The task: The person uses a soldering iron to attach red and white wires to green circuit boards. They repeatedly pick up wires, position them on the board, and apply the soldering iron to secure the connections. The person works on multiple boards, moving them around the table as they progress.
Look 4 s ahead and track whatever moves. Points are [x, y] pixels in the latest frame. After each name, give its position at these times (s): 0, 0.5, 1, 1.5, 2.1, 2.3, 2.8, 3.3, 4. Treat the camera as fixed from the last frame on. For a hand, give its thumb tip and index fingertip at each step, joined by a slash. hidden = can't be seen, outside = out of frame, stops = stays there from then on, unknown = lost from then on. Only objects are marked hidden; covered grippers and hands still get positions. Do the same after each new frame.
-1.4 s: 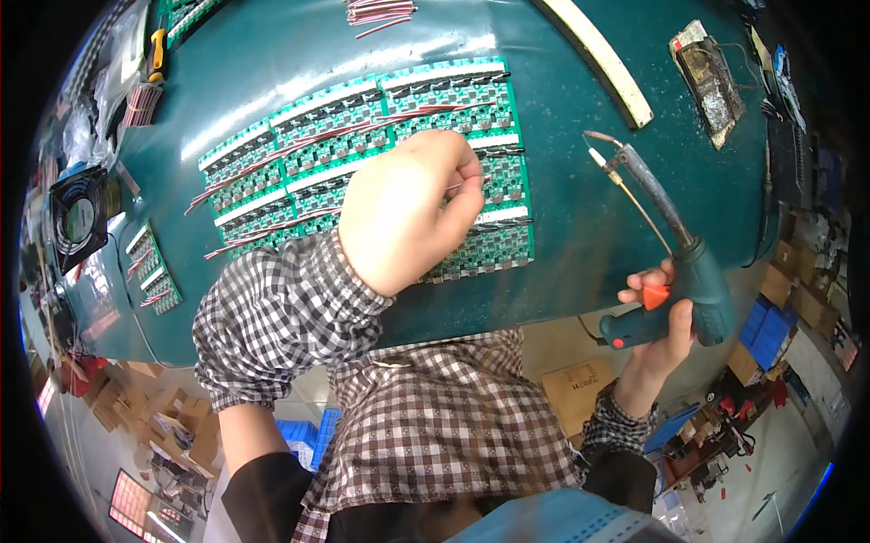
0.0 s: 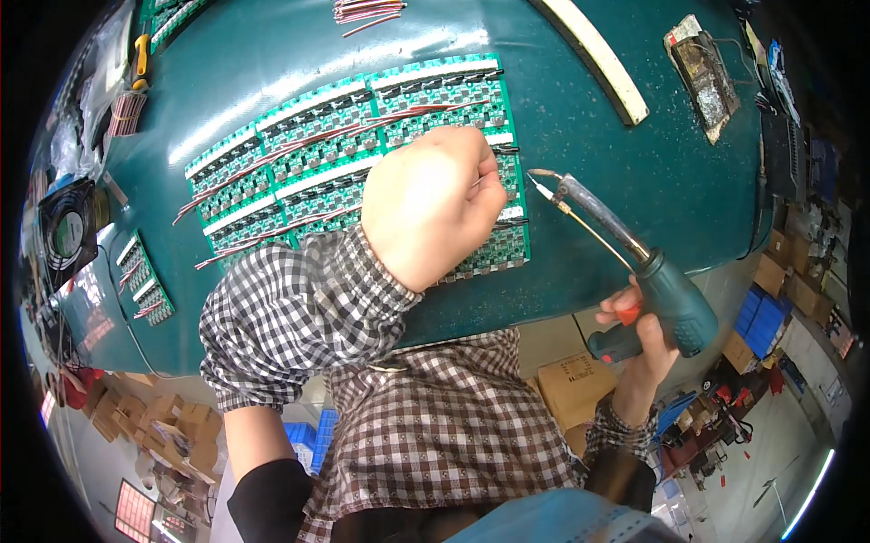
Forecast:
teal soldering gun: [657, 273] [648, 277] [639, 277] [634, 281] [632, 281] [630, 280] [629, 281] [636, 283] [640, 282]
right hand: [649, 319]/[636, 271] [636, 322]/[626, 274] [611, 327]/[618, 292] [597, 332]/[629, 277] [591, 335]/[620, 283] [592, 331]/[617, 286] [588, 332]/[611, 293] [595, 334]/[619, 289] [601, 336]/[635, 277]

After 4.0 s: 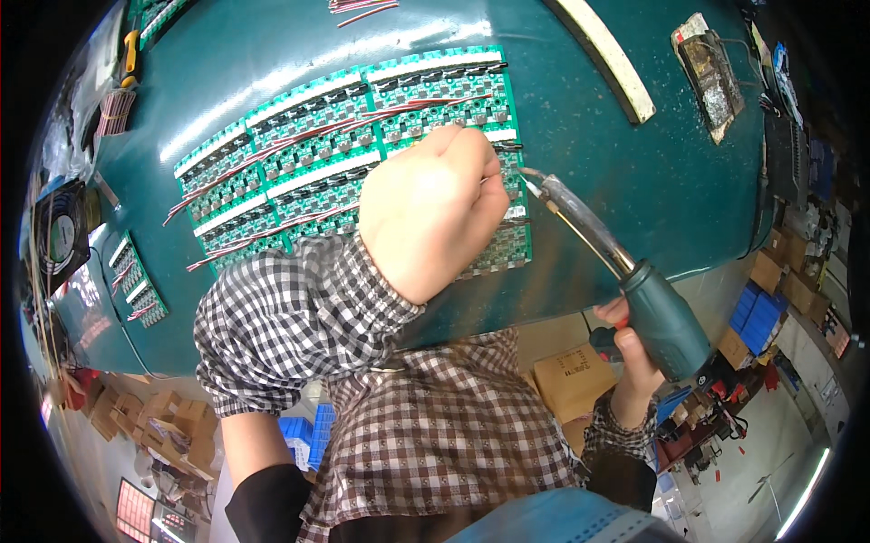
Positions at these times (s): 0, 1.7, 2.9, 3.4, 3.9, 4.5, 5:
right hand: [603, 338]/[638, 277] [588, 338]/[620, 288] [592, 340]/[621, 290] [588, 340]/[620, 290] [587, 340]/[614, 294] [586, 338]/[611, 295] [589, 341]/[620, 292]

